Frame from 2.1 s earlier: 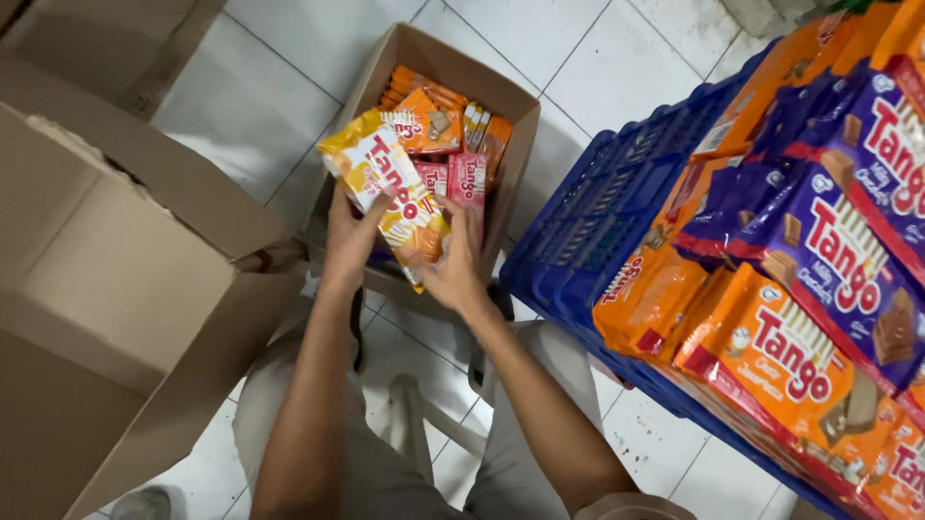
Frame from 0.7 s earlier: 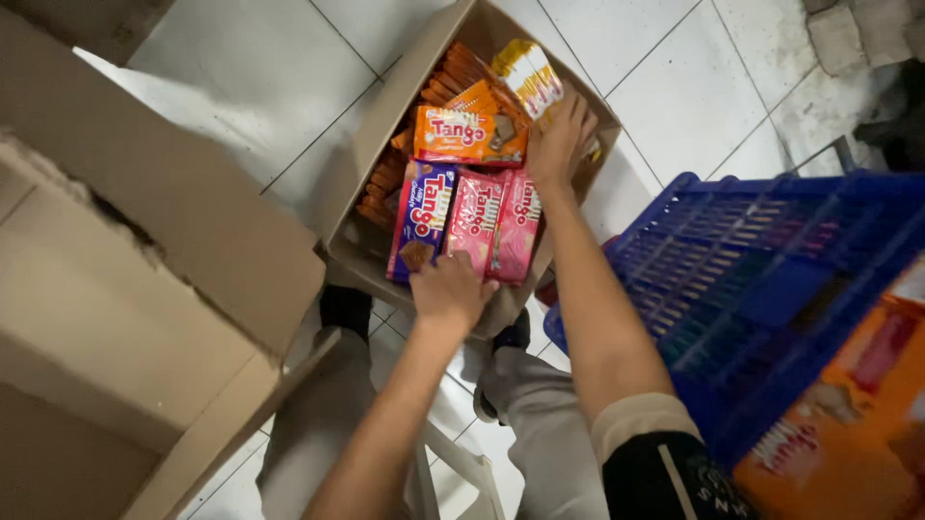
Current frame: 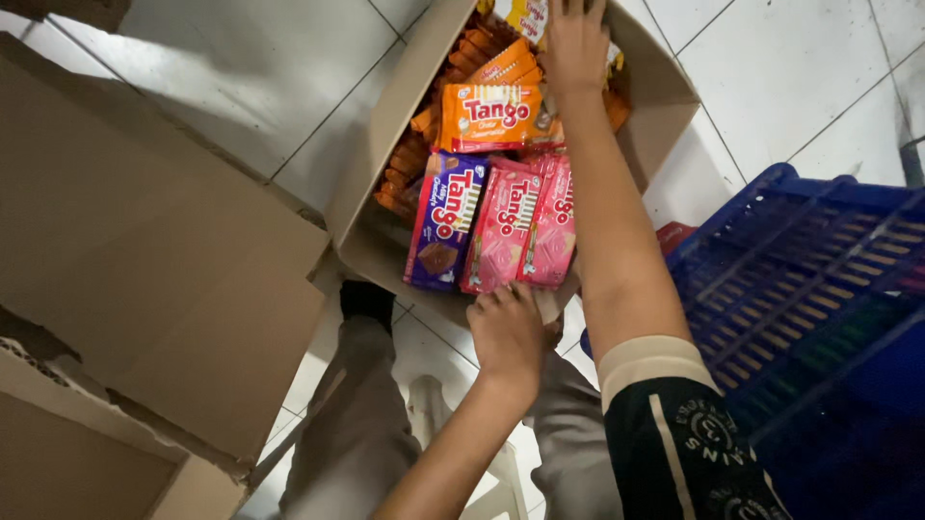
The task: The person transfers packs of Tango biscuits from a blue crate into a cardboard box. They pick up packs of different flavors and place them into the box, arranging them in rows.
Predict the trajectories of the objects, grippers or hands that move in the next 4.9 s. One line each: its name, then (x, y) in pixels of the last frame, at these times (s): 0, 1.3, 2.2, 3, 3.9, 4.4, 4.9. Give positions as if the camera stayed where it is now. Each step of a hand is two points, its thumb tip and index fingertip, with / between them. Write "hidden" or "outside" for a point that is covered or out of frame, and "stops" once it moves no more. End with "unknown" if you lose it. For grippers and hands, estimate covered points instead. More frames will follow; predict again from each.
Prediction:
orange Tango pack stack: (499, 116) (489, 122) (532, 164) stops
orange Tango pack bundle: (499, 69) (499, 69) (499, 69) (499, 69) (487, 69) (374, 54) (315, 157)
left hand: (560, 330)/(516, 294) (562, 329)/(520, 284) (554, 336)/(516, 293) (564, 334)/(522, 288) (496, 269)/(443, 240) (415, 201)/(304, 147) (323, 194)/(306, 148)
right hand: (548, 48)/outside (507, 66)/(524, 53) (530, 149)/(545, 169) (509, 106)/(519, 102) (487, 87)/(552, 74) (378, 179)/(417, 58) (365, 264)/(339, 200)

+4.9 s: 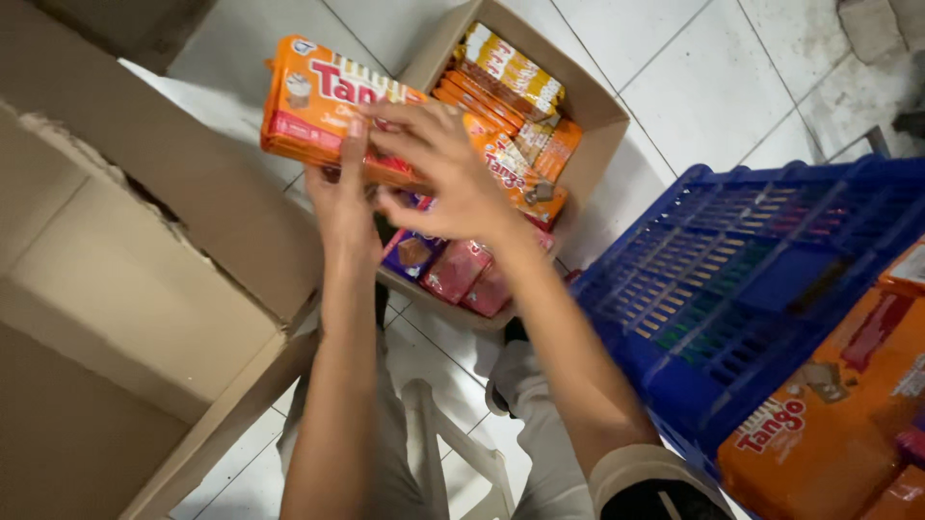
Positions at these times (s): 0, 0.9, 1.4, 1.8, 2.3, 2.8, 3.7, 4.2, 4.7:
orange Tango pack bundle: (354, 116) (500, 73) (474, 95) (481, 83) (485, 89) (488, 98) stops
left hand: (359, 136)/(343, 121) (447, 173)/(422, 168) (464, 191)/(431, 175) (465, 192)/(430, 178) (463, 197)/(425, 183) (450, 204)/(414, 188) stops
right hand: (382, 194)/(369, 139) (517, 129)/(537, 82) (500, 137)/(503, 95) (502, 130)/(520, 90) (505, 116)/(512, 110) (527, 140)/(534, 149) (506, 156)/(525, 166) (502, 184)/(527, 169) (508, 157)/(524, 176)

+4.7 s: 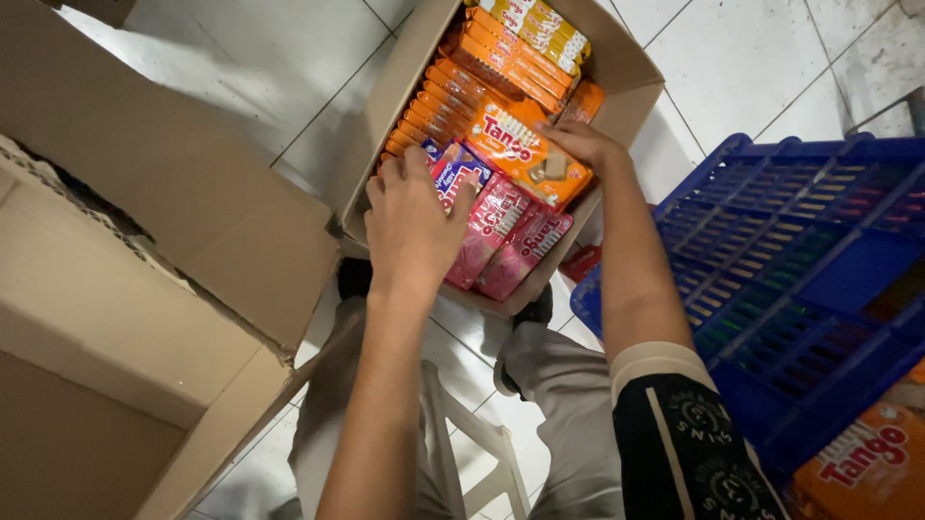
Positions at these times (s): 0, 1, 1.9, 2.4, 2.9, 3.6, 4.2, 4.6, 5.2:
orange Tango pack stack: (528, 149) (528, 140) (554, 51) (559, 42) stops
orange Tango pack bundle: hidden hidden (537, 147) (525, 141) (469, 83) (481, 85) (482, 83) (482, 78) (487, 94)
left hand: (474, 191)/(427, 176) (475, 188)/(427, 164) (473, 193)/(427, 167) (481, 198)/(431, 180) (469, 213)/(422, 179) (441, 233)/(409, 191) (467, 236)/(434, 193) (469, 233)/(437, 191) (446, 221)/(409, 183)
right hand: (529, 129)/(544, 150) (522, 163)/(540, 131) (538, 83)/(598, 48) (525, 187)/(548, 139) (485, 127)/(485, 71) (521, 113)/(560, 110) (508, 113)/(541, 115) (502, 93)/(518, 107) (463, 177)/(491, 156)

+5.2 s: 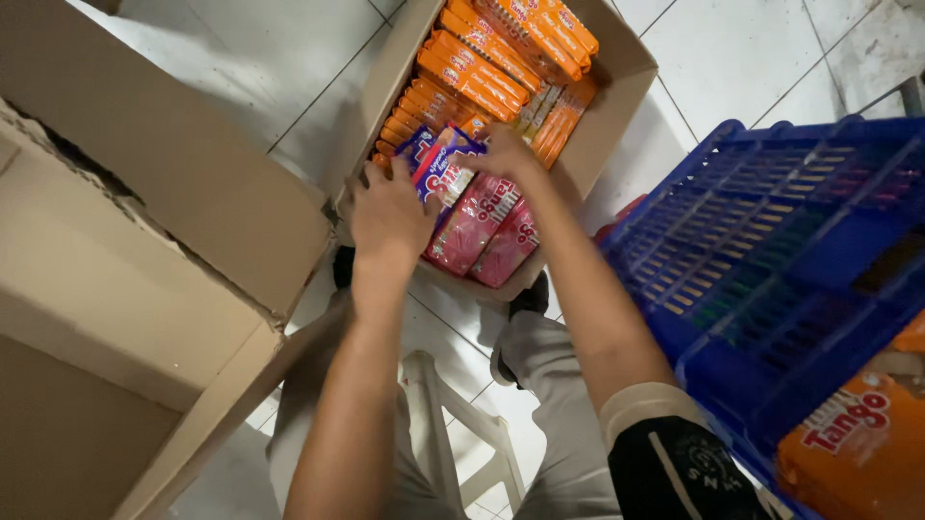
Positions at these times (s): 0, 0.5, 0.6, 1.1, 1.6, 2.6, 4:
purple Tango packs: (442, 172) (429, 154) (438, 136) (482, 111) (524, 69) (575, 121) (555, 105)
left hand: (435, 210)/(398, 172) (430, 200)/(389, 167) (433, 191)/(384, 146) (451, 128)/(436, 115) (446, 118)/(404, 101) (447, 130)/(418, 123) (461, 143)/(425, 128)
right hand: (453, 167)/(481, 147) (433, 173)/(456, 125) (446, 152)/(474, 95) (515, 40)/(520, 18) (529, 61)/(559, 46) (565, 124)/(628, 108) (521, 105)/(591, 91)

